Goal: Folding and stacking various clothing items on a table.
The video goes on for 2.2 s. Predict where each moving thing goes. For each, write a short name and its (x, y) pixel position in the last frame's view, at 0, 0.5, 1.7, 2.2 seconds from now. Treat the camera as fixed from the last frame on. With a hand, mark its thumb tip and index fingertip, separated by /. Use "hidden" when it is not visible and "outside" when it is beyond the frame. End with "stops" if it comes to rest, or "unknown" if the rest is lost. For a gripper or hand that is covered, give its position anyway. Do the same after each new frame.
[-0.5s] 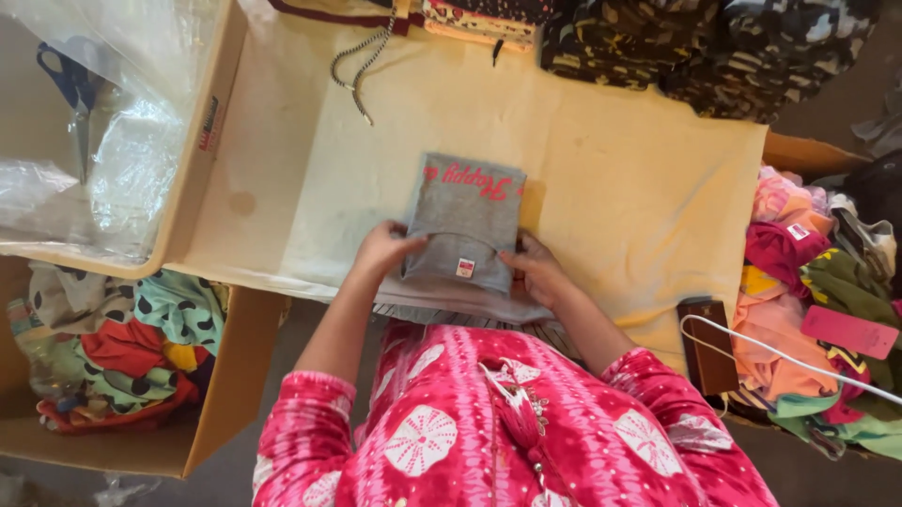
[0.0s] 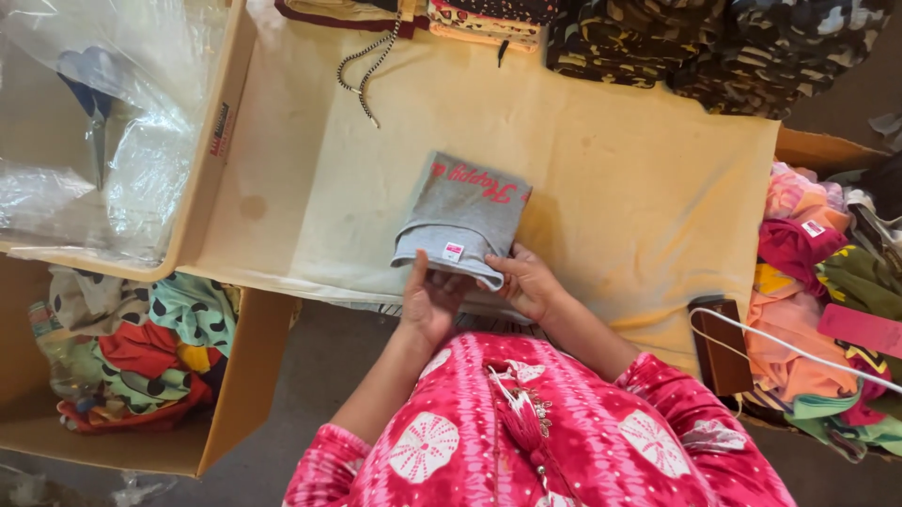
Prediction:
folded gray T-shirt with red lettering: (462, 218) (414, 212) outside outside
left hand: (415, 256)/(441, 254) (393, 203)/(410, 195) outside outside
right hand: (490, 256)/(489, 243) (551, 274)/(545, 266) (551, 290)/(542, 293) (553, 285)/(545, 290)

